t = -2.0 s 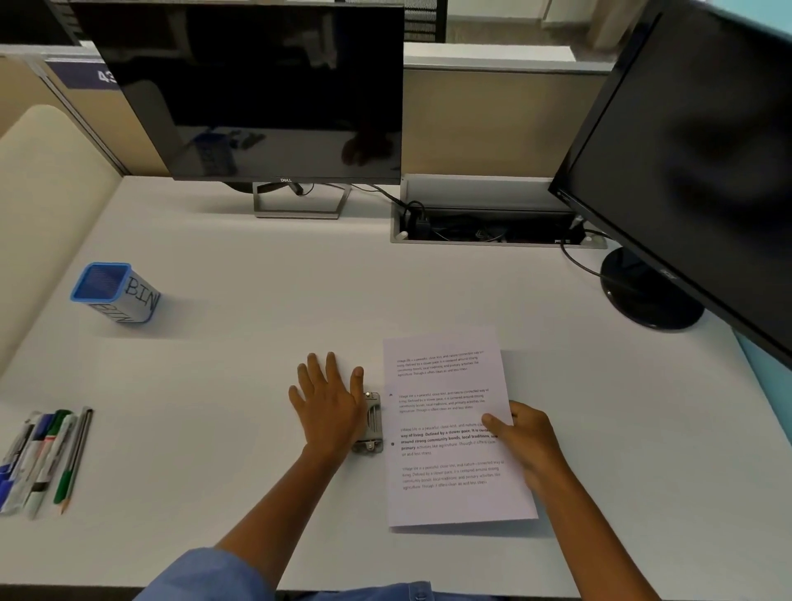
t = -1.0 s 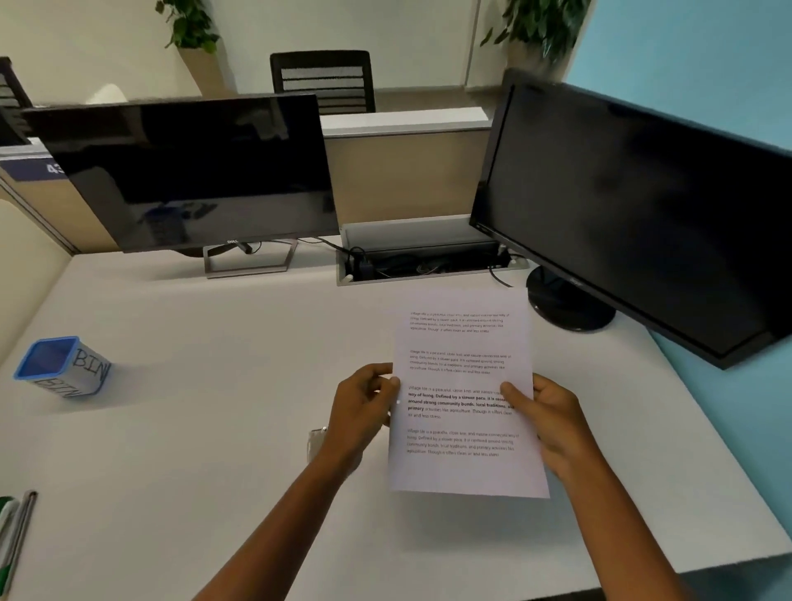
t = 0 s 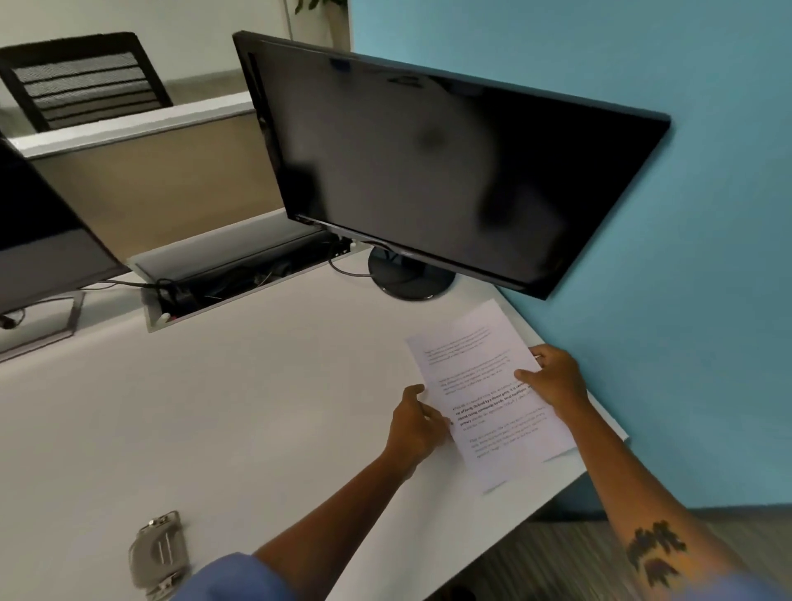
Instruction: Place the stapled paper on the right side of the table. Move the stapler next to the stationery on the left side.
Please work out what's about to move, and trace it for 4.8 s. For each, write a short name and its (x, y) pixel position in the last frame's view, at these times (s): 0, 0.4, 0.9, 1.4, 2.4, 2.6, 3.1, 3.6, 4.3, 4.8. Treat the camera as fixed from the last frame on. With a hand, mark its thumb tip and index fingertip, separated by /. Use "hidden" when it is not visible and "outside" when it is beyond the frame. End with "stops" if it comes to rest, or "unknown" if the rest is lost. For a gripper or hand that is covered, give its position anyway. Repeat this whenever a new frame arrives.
grey metal stapler (hole punch): (158, 555) (158, 555) (158, 555) (158, 555) (149, 565) (133, 566) outside outside outside outside
left hand: (452, 426)/(429, 392) (464, 423)/(439, 389) (360, 425)/(347, 397) (140, 520)/(124, 500) (130, 581)/(141, 570) (112, 584)/(124, 568) outside outside outside outside
right hand: (515, 374)/(523, 361) (522, 372)/(535, 355) (475, 367)/(490, 347) (233, 496)/(236, 484) (163, 564)/(160, 545) (148, 569)/(142, 554) outside outside outside outside

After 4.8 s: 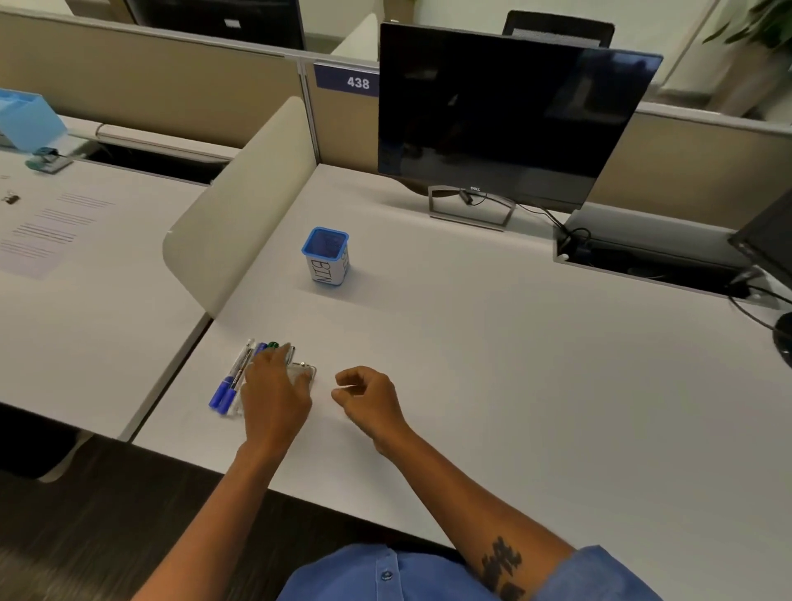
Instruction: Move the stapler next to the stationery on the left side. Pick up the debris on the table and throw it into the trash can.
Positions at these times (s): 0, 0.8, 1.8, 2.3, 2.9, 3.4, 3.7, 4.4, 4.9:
left hand: (307, 370)/(288, 352) (508, 409)/(489, 370) (513, 420)/(497, 383) stops
right hand: (334, 390)/(337, 376) (563, 424)/(564, 411) (536, 447)/(547, 445) (544, 441)/(544, 444) (540, 409)/(547, 405) (540, 403)/(541, 404) (545, 403)/(542, 408) (561, 415)/(556, 407) (572, 412)/(565, 413)

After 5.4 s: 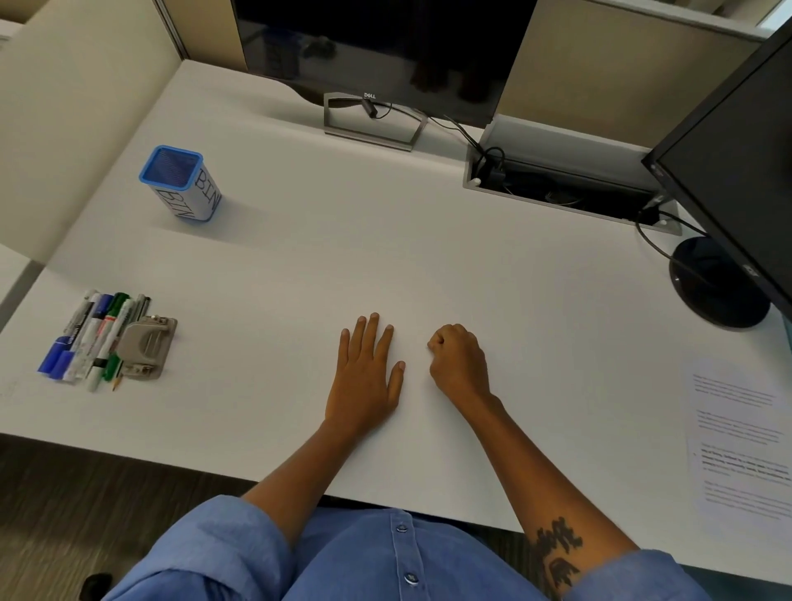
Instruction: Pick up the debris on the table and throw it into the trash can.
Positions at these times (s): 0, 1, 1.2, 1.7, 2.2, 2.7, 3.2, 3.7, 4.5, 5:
right hand: (441, 348)/(437, 350) (450, 343)/(437, 345) (440, 344)/(439, 347) (434, 341)/(436, 348) (424, 354)/(433, 334) (466, 356)/(459, 351) (451, 347)/(446, 351) (452, 340)/(445, 345) (446, 347)/(443, 344) (454, 344)/(449, 344)

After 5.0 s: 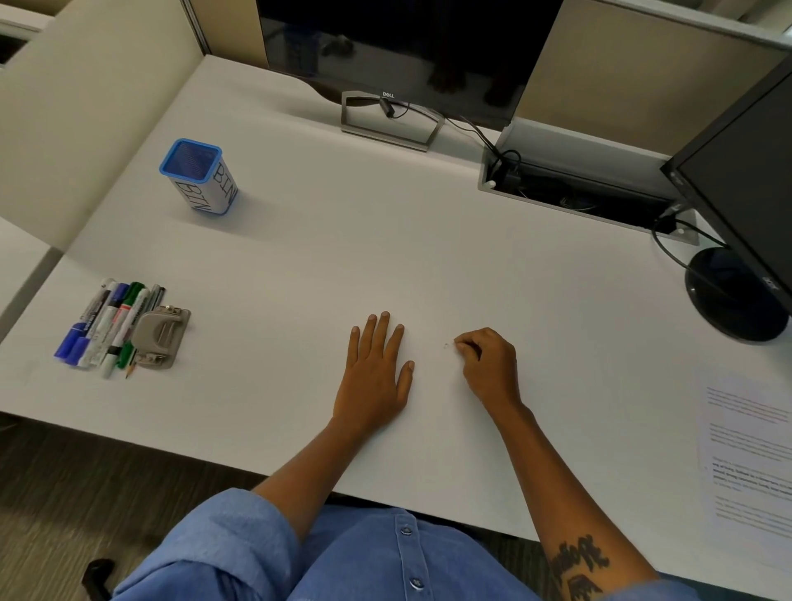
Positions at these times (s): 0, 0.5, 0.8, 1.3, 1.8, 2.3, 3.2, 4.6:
left hand: (407, 361)/(396, 325) (407, 361)/(396, 325) (407, 361)/(395, 324) (407, 361)/(396, 325) (407, 361)/(395, 325) (408, 361)/(396, 325) (406, 361)/(396, 325) (418, 382)/(398, 342)
right hand: (465, 346)/(459, 346) (454, 348)/(449, 348) (461, 353)/(457, 351) (452, 352)/(451, 348) (447, 349)/(448, 349) (448, 349)/(445, 347) (473, 332)/(469, 334) (192, 143)/(183, 145)

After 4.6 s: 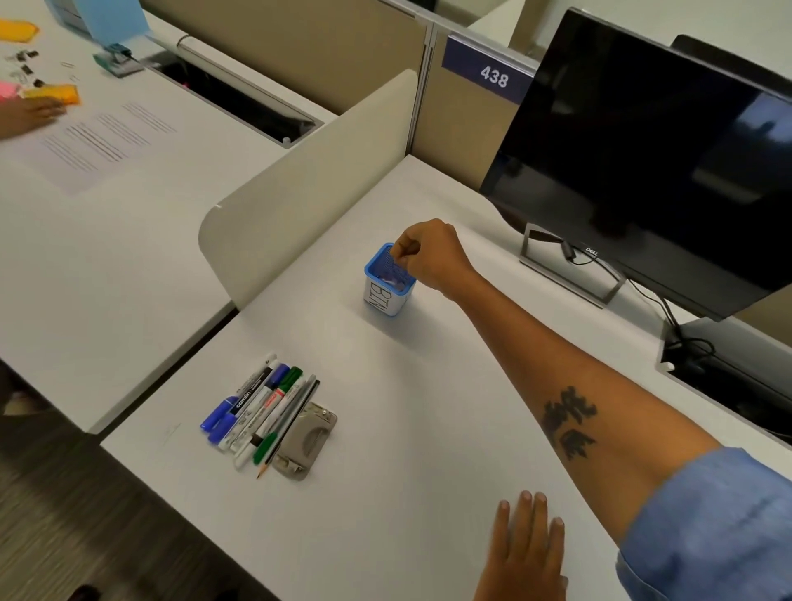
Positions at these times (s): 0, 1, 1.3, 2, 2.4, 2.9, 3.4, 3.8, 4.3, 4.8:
left hand: (558, 599)/(535, 528) (566, 578)/(552, 522) stops
right hand: (406, 258)/(400, 258) (583, 410)/(580, 407) (657, 526)/(652, 523) (608, 579)/(613, 585) (615, 577)/(610, 583) (584, 582)/(598, 557) (608, 590)/(612, 560) (631, 594)/(629, 589) (621, 574)/(611, 577) (623, 574)/(610, 566)

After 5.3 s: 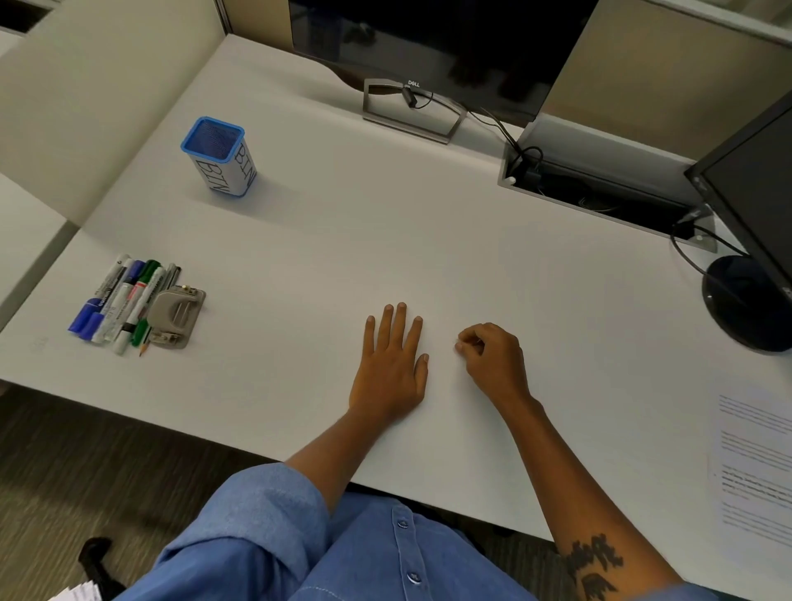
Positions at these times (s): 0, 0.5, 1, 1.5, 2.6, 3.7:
right hand: (462, 344)/(462, 343) (461, 341)/(459, 346) (458, 354)/(455, 342) (447, 358)/(453, 332) (421, 227)/(409, 215) (220, 127)/(208, 122)

